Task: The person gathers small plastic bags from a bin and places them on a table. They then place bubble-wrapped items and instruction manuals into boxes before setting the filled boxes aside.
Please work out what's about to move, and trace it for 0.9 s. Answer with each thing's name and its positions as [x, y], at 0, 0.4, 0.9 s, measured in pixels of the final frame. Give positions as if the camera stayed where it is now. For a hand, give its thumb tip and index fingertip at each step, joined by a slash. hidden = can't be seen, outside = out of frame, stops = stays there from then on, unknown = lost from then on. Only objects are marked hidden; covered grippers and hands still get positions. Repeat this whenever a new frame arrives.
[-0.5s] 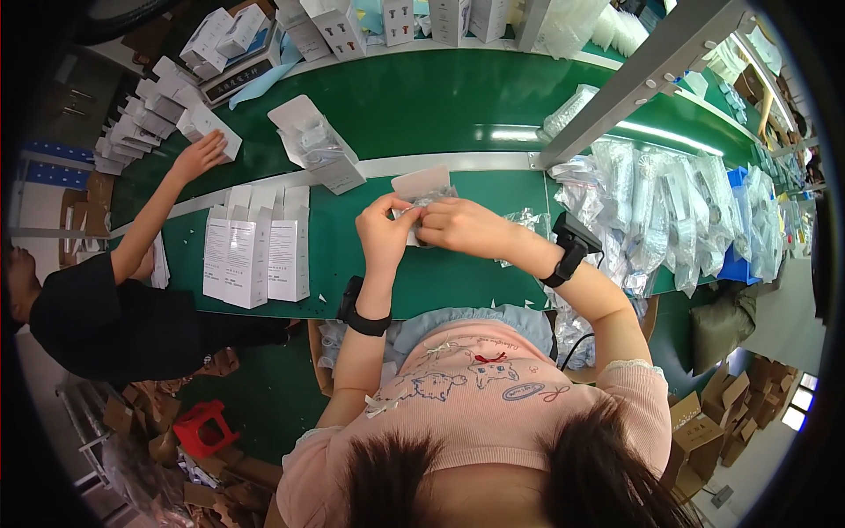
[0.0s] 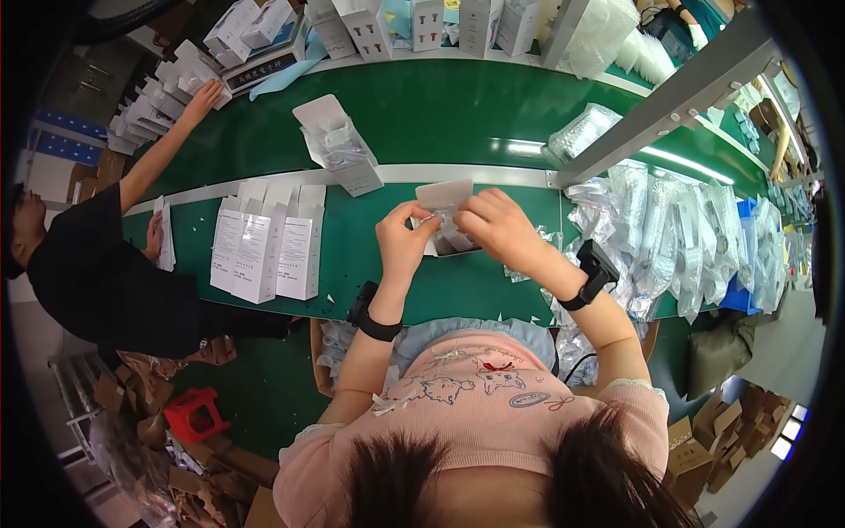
left hand: [436, 223]/[425, 220] [436, 222]/[428, 224] [360, 172]/[330, 155]
right hand: [466, 237]/[464, 227] [468, 257]/[457, 246] [452, 254]/[456, 201]

